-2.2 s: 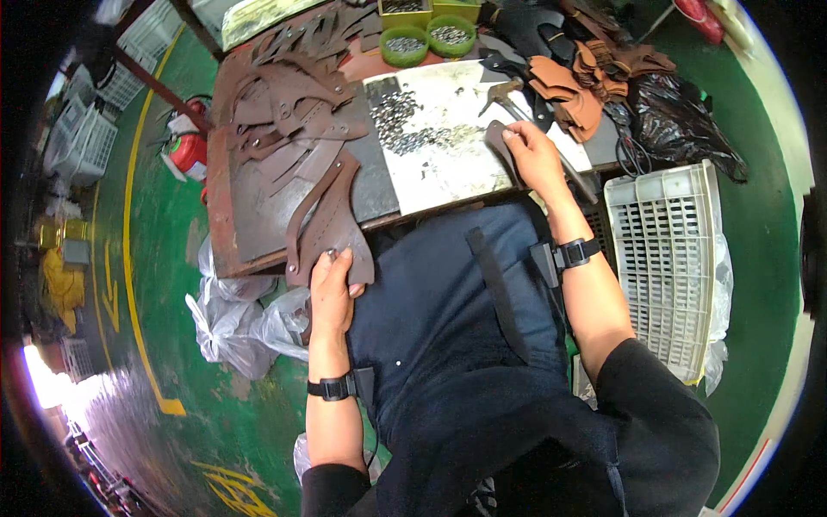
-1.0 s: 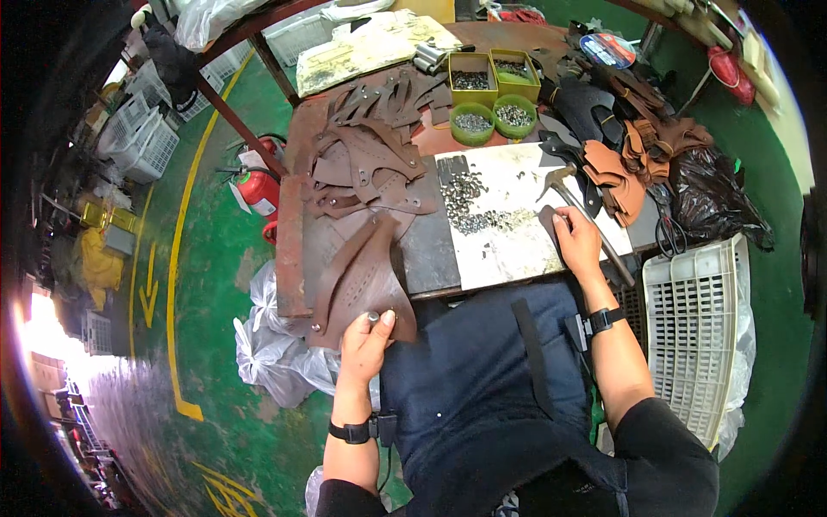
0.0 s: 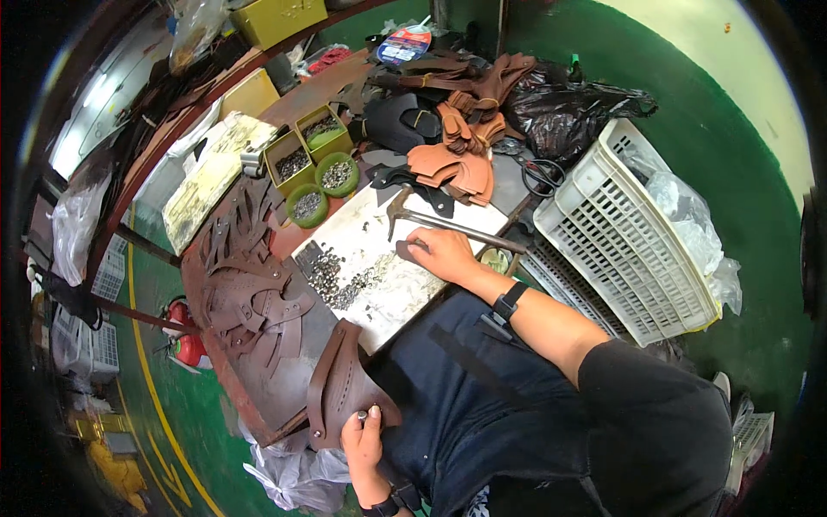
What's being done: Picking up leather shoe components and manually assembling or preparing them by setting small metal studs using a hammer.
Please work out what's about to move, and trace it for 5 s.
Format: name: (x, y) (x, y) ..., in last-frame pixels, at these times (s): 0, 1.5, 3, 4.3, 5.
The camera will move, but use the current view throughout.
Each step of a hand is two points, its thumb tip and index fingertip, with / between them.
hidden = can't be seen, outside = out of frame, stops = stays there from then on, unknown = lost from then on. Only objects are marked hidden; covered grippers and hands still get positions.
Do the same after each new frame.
large brown leather shoe upper: (344, 385) (354, 393) (396, 333) (437, 318) (415, 310)
small brown leather piece: (407, 251) (415, 231) (428, 243) stops
metal stud-setting punch: (362, 416) (375, 419) (362, 412) (335, 231) (356, 198)
left hand: (375, 407)/(375, 424) (387, 411)/(386, 426) (373, 403)/(375, 389) (339, 233)/(338, 225) (362, 217)/(360, 209)
right hand: (413, 248)/(414, 240) (431, 236)/(427, 230) (410, 328)/(407, 340) (490, 310)/(480, 312) (477, 304)/(470, 306)

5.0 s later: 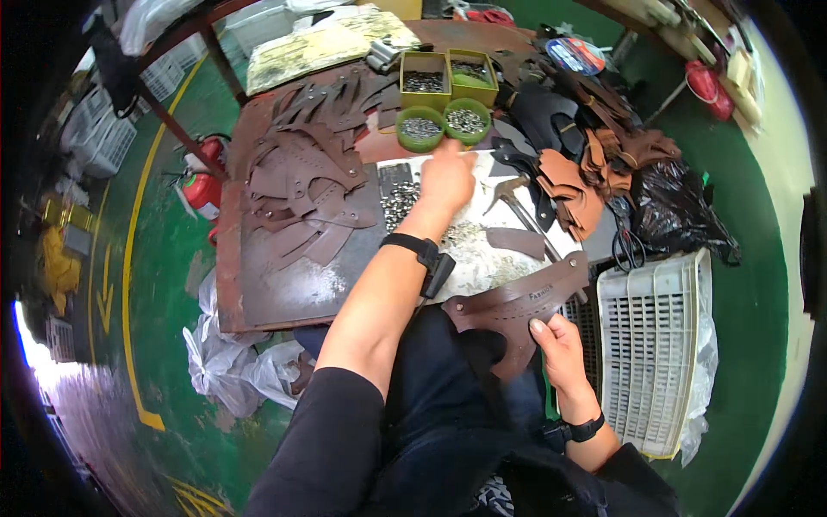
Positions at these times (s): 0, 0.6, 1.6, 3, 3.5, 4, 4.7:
large brown leather shoe upper: (517, 308) (499, 293) (489, 162) (488, 148) stops
metal stud-setting punch: (465, 153) (429, 182) stops
clear plastic bag of rubber bands: hidden hidden outside outside (406, 81) (344, 151) (322, 156)
left hand: (460, 174)/(462, 165) (406, 248)/(411, 233) (372, 366)/(369, 360) outside (357, 102)/(351, 72) (272, 191)/(283, 147) (285, 204)/(288, 165)
right hand: (530, 324)/(519, 321) (520, 315)/(511, 319) (506, 185)/(495, 180) (611, 198)/(595, 199) outside outside outside

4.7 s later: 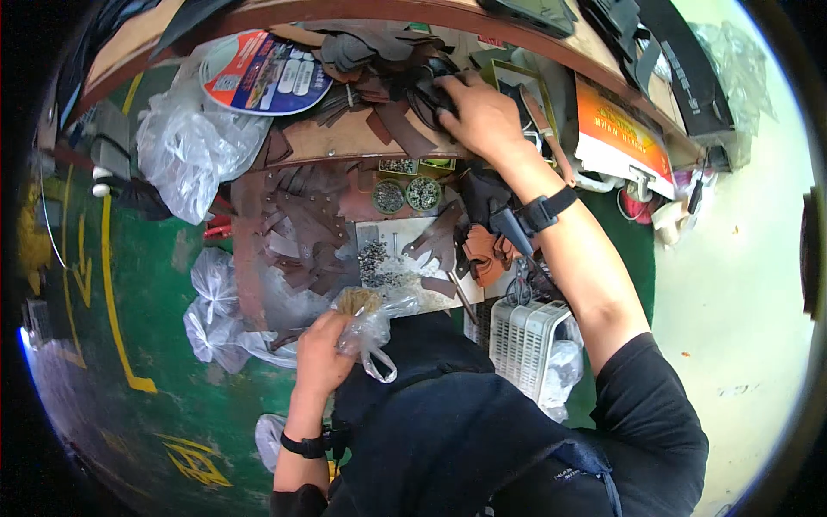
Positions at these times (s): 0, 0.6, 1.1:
clear plastic bag of rubber bands: (366, 322) (330, 332) (324, 335)
left hand: (356, 341)/(352, 322) (324, 351)/(320, 335) (319, 354)/(314, 337)
right hand: (446, 114)/(445, 85) (438, 113)/(445, 80) (413, 144)/(423, 118)

